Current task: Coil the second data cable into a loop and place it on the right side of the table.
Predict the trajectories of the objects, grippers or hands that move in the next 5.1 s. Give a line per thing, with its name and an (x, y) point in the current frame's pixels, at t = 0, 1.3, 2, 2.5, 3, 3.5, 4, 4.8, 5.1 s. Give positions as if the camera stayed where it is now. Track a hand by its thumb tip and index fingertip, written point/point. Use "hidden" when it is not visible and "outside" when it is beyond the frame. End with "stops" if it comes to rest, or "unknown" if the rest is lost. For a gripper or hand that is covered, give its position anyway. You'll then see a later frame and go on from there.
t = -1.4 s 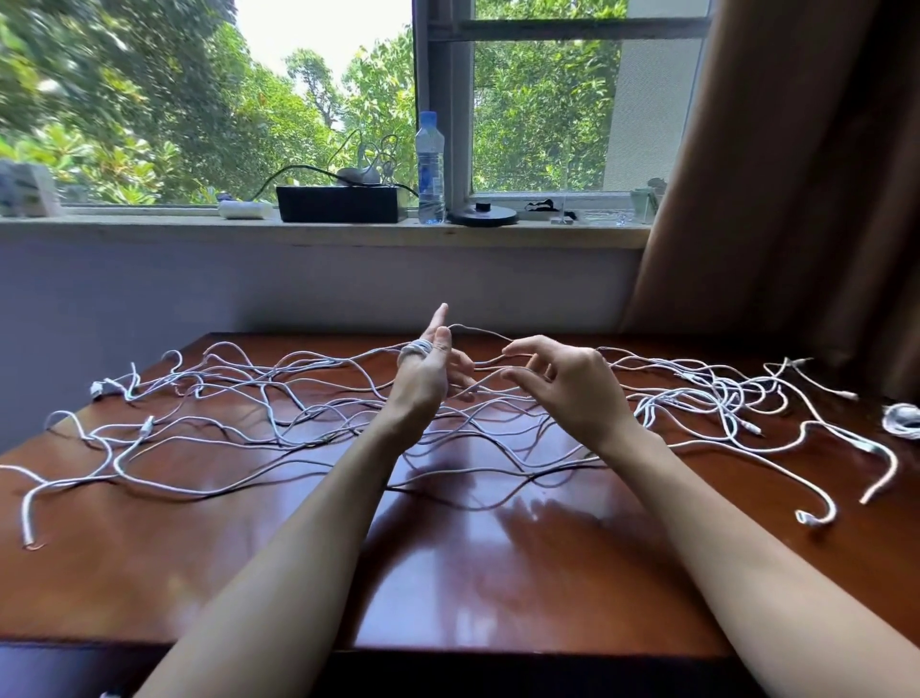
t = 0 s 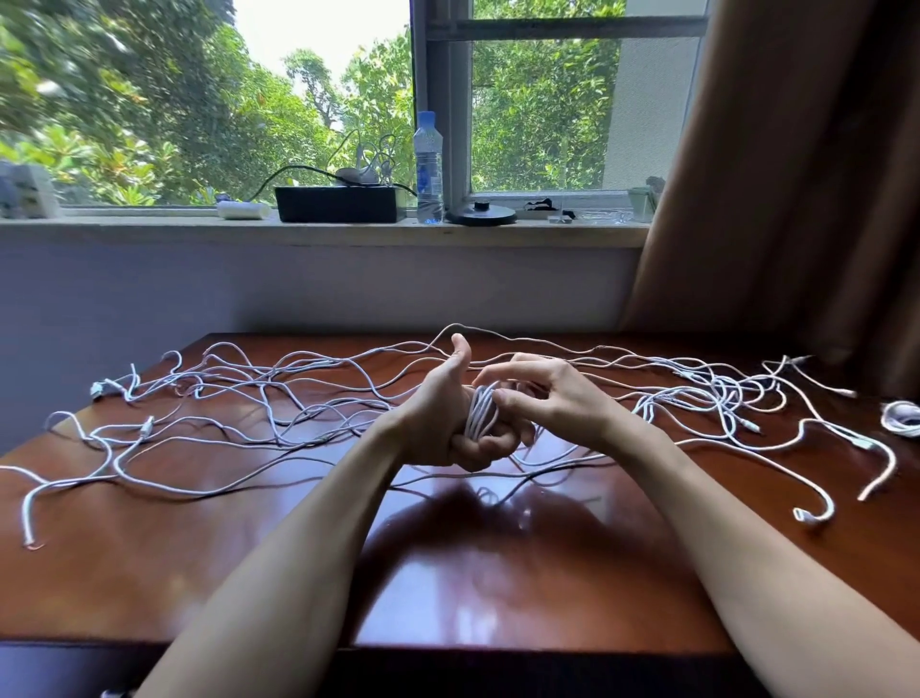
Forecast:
white data cable: (480, 412) (477, 406) (504, 388) (505, 366) (502, 367) (507, 387) (499, 366) (476, 360) (482, 363)
left hand: (468, 326)/(527, 450) (460, 328)/(524, 440) (502, 388)/(512, 383) (492, 369)/(500, 366) (479, 364)/(482, 385) (482, 374)/(471, 395) (474, 356)/(478, 381) (452, 354)/(456, 387) (463, 355)/(454, 392)
right hand: (492, 393)/(475, 380) (495, 399)/(499, 401) (514, 362)/(516, 383) (522, 344)/(523, 367) (524, 345)/(522, 370) (538, 343)/(548, 346) (517, 382)/(524, 387) (494, 381)/(498, 382) (498, 376)/(503, 382)

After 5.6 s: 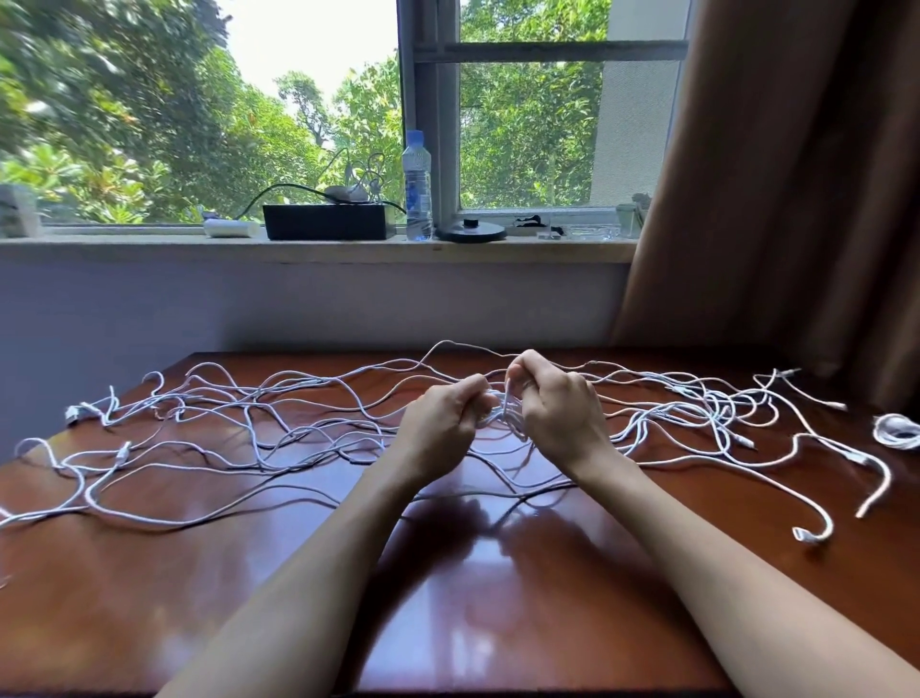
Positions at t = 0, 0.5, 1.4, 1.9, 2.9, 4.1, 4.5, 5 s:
white data cable: (502, 407) (518, 417) (482, 372) (480, 393) (522, 428) (479, 363) stops
left hand: (490, 397)/(482, 410) (498, 400)/(512, 412) (453, 369)/(470, 395) (462, 382)/(455, 409) (496, 415)/(499, 428) (448, 360)/(468, 389) stops
right hand: (516, 369)/(515, 384) (525, 359)/(521, 388) (479, 405)/(488, 419) (493, 404)/(489, 407) (516, 391)/(514, 391) (482, 401)/(470, 404) (490, 383)/(493, 386) (493, 379)/(482, 375)

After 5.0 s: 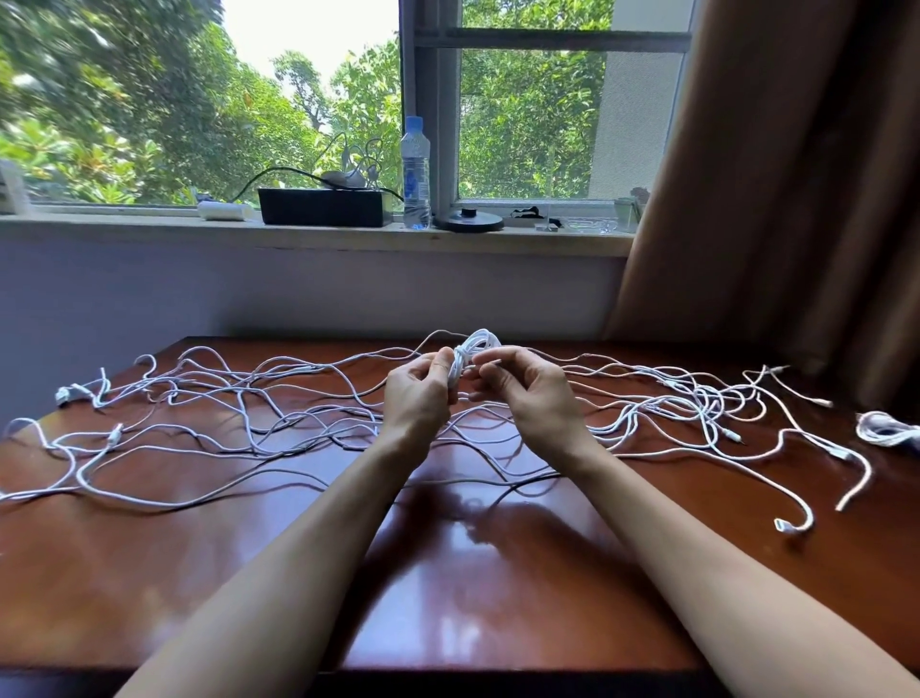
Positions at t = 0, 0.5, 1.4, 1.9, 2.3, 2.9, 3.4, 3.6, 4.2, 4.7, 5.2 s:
white data cable: (471, 353) (479, 350) (490, 362) (489, 360) (493, 360) (497, 362) (498, 368) (498, 373) (496, 375) (501, 384) (505, 378)
left hand: (447, 351)/(465, 373) (452, 349)/(473, 370) (464, 358)/(478, 365) (467, 357)/(477, 360) (471, 358)/(483, 360) (475, 363)/(488, 365) (474, 368)/(486, 373) (474, 372)/(482, 376) (472, 373)/(481, 378) (482, 379)/(489, 382) (481, 378)/(488, 380)
right hand: (487, 369)/(477, 365) (485, 365)/(479, 373) (501, 360)/(502, 368) (496, 372)/(496, 348) (502, 369)/(503, 352) (506, 361)/(506, 339) (505, 366)/(517, 347) (506, 372)/(512, 352) (504, 377)/(500, 353) (511, 366)/(510, 352) (528, 357)/(532, 336)

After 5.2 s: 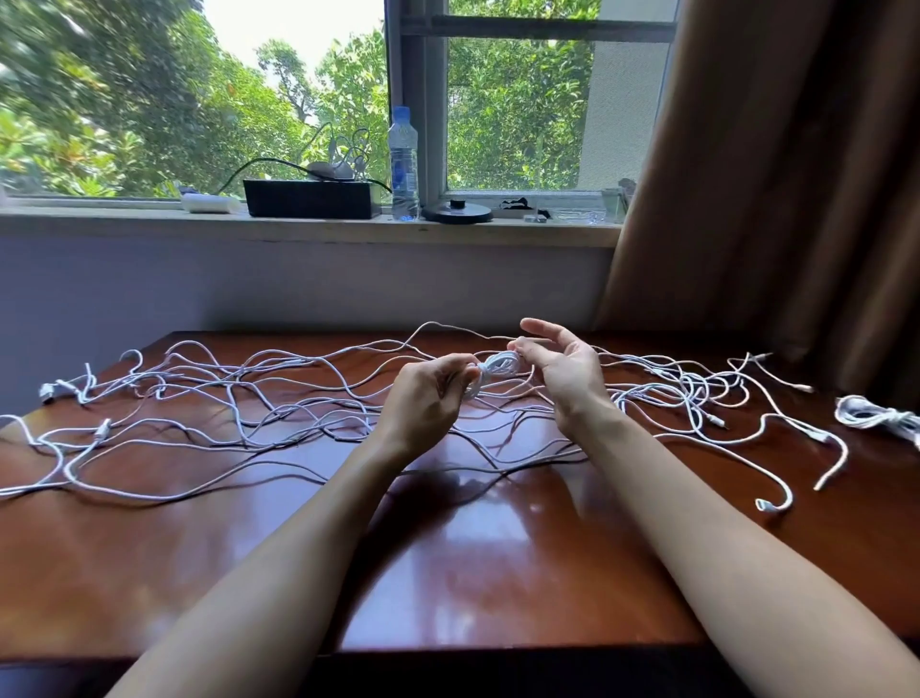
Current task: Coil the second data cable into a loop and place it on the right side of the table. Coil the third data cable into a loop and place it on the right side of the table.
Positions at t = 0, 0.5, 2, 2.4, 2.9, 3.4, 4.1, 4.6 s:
white data cable: (494, 367) (483, 371) (805, 415) (881, 431) (874, 433) (876, 437) stops
left hand: (471, 367)/(478, 369) (462, 364)/(469, 367) (829, 423)/(804, 417) (902, 443)/(876, 434) (890, 432)/(854, 410) (871, 422)/(847, 413) (751, 429)/(759, 424) (672, 446)/(678, 434)
right hand: (517, 346)/(521, 325) (491, 378)/(493, 363) (848, 431)/(868, 424) outside (915, 438)/outside (919, 443)/outside (828, 462)/(829, 443) (743, 468)/(738, 449)

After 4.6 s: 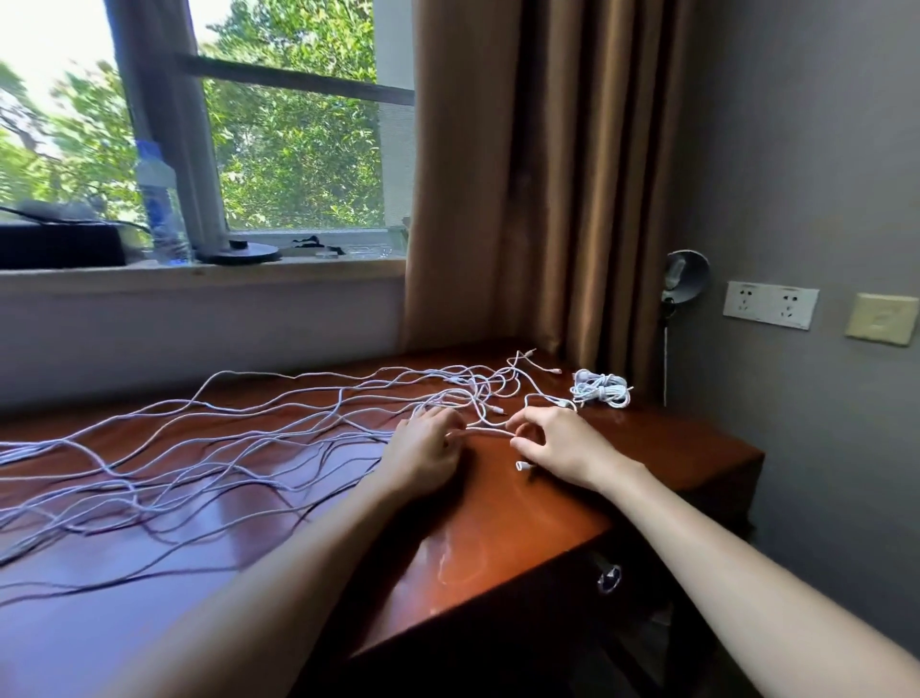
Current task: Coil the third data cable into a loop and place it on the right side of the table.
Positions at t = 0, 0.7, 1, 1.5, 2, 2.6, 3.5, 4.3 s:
white data cable: (306, 507) (467, 432) (444, 418) (411, 404) (341, 390) (283, 389) (275, 403) (276, 440)
left hand: (460, 439)/(464, 427) (433, 419)/(446, 409) (417, 408)/(419, 411) (381, 414)/(388, 424) (285, 395)/(296, 404) (217, 393)/(228, 406) (144, 376)/(183, 372) (143, 387)/(182, 377)
right hand: (511, 442)/(507, 428) (489, 414)/(465, 414) (456, 401)/(435, 400) (413, 386)/(402, 387) (355, 385)/(350, 381) (282, 389)/(284, 382) (295, 411)/(282, 403) (264, 436)/(265, 435)

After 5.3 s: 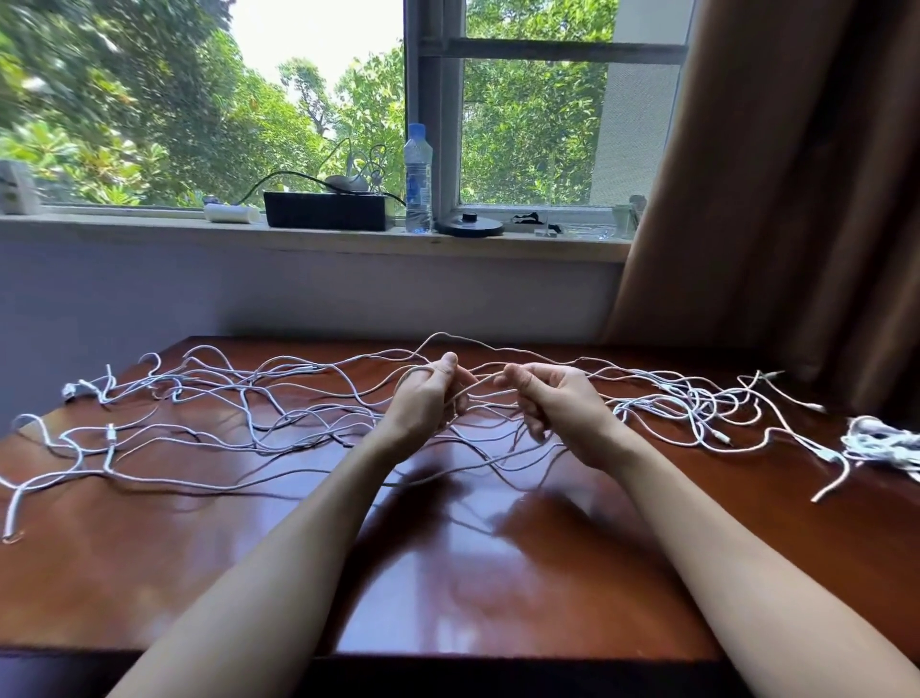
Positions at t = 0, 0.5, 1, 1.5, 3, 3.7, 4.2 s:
white data cable: (477, 383) (484, 383) (487, 356) (484, 360) (473, 371) (482, 381) (487, 357)
left hand: (450, 354)/(474, 384) (486, 400)/(471, 406) (461, 355)/(471, 418) (440, 350)/(455, 388) (445, 350)/(466, 351) (486, 385)/(476, 397) (466, 361)/(476, 409)
right hand: (507, 368)/(495, 388) (506, 372)/(511, 374) (513, 366)/(516, 396) (537, 364)/(523, 365) (504, 379)/(496, 369) (515, 379)/(503, 363) (514, 369)/(513, 372)

